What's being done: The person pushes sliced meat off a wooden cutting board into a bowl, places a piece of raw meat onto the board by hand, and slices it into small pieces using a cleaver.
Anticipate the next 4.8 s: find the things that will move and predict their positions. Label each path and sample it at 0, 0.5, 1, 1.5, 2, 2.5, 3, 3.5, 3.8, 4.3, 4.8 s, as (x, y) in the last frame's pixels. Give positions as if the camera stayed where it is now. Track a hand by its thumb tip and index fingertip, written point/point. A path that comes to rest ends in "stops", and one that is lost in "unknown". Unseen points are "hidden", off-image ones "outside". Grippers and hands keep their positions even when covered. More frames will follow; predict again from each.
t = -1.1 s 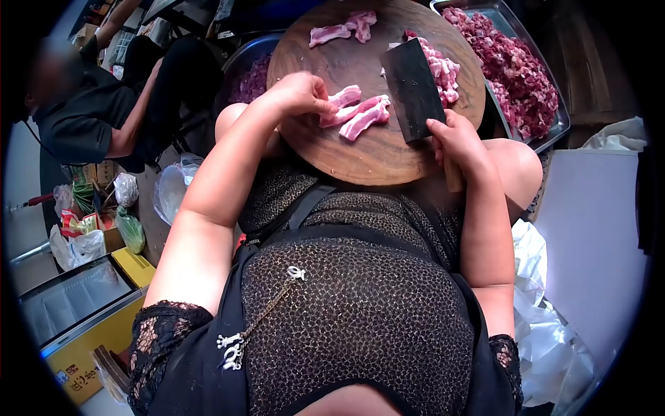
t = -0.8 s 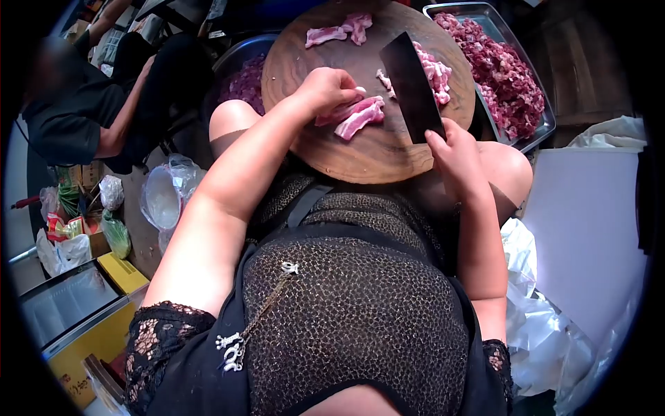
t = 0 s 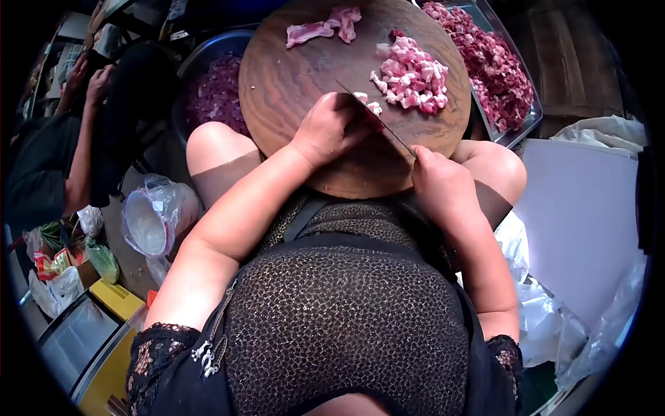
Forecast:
dark steel cleaver: (378, 121) (368, 57) (382, 136) (370, 75) (356, 122) (362, 129) (309, 76) (356, 137) (299, 83) (356, 141) (374, 133)
bunch of raw pork belly strips: (359, 121) (363, 119) (358, 119) (352, 124) (346, 129) (340, 134) (340, 139) (341, 141) (339, 140) (336, 141) (334, 139)
left hand: (370, 130)/(373, 111) (367, 131)/(364, 108) (359, 132)/(365, 115) (356, 128)/(351, 114) (354, 138)/(358, 124) (341, 140)/(335, 128) (342, 145)/(342, 127) (331, 146)/(335, 131) (333, 150)/(335, 134) (326, 145)/(332, 139) (341, 155)/(337, 145)
right hand: (419, 166)/(420, 154) (397, 102)/(403, 103) (423, 178)/(426, 178) (399, 121)/(408, 119) (400, 160)/(400, 159) (407, 174)/(411, 171) (358, 114)/(362, 111) (401, 180)/(404, 173) (342, 117)/(350, 116) (397, 180)/(407, 176) (405, 178)/(413, 173)

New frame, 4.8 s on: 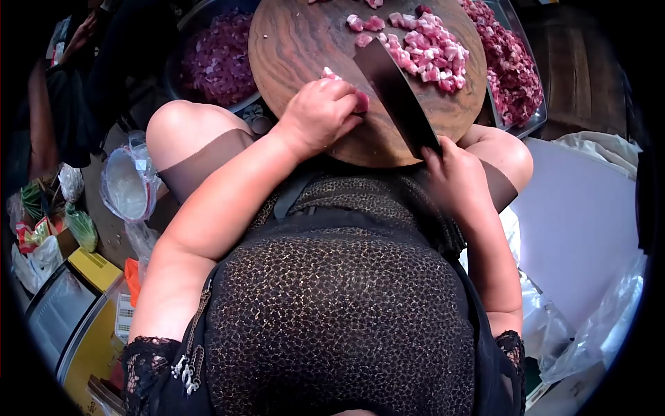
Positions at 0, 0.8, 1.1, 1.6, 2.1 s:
dark steel cleaver: (397, 98) (388, 126) (415, 125) (417, 104) (339, 92)
bunch of raw pork belly strips: (353, 98) (342, 89) (331, 83) (324, 87) (320, 82)
left hand: (358, 116)/(356, 104) (353, 120)/(367, 110) (354, 115)/(361, 109) (320, 75)/(329, 65) (324, 95)/(325, 86)
right hand: (426, 149)/(432, 145) (438, 168)/(439, 169) (456, 164)/(459, 167) (445, 163)/(442, 157) (394, 131)/(396, 131)

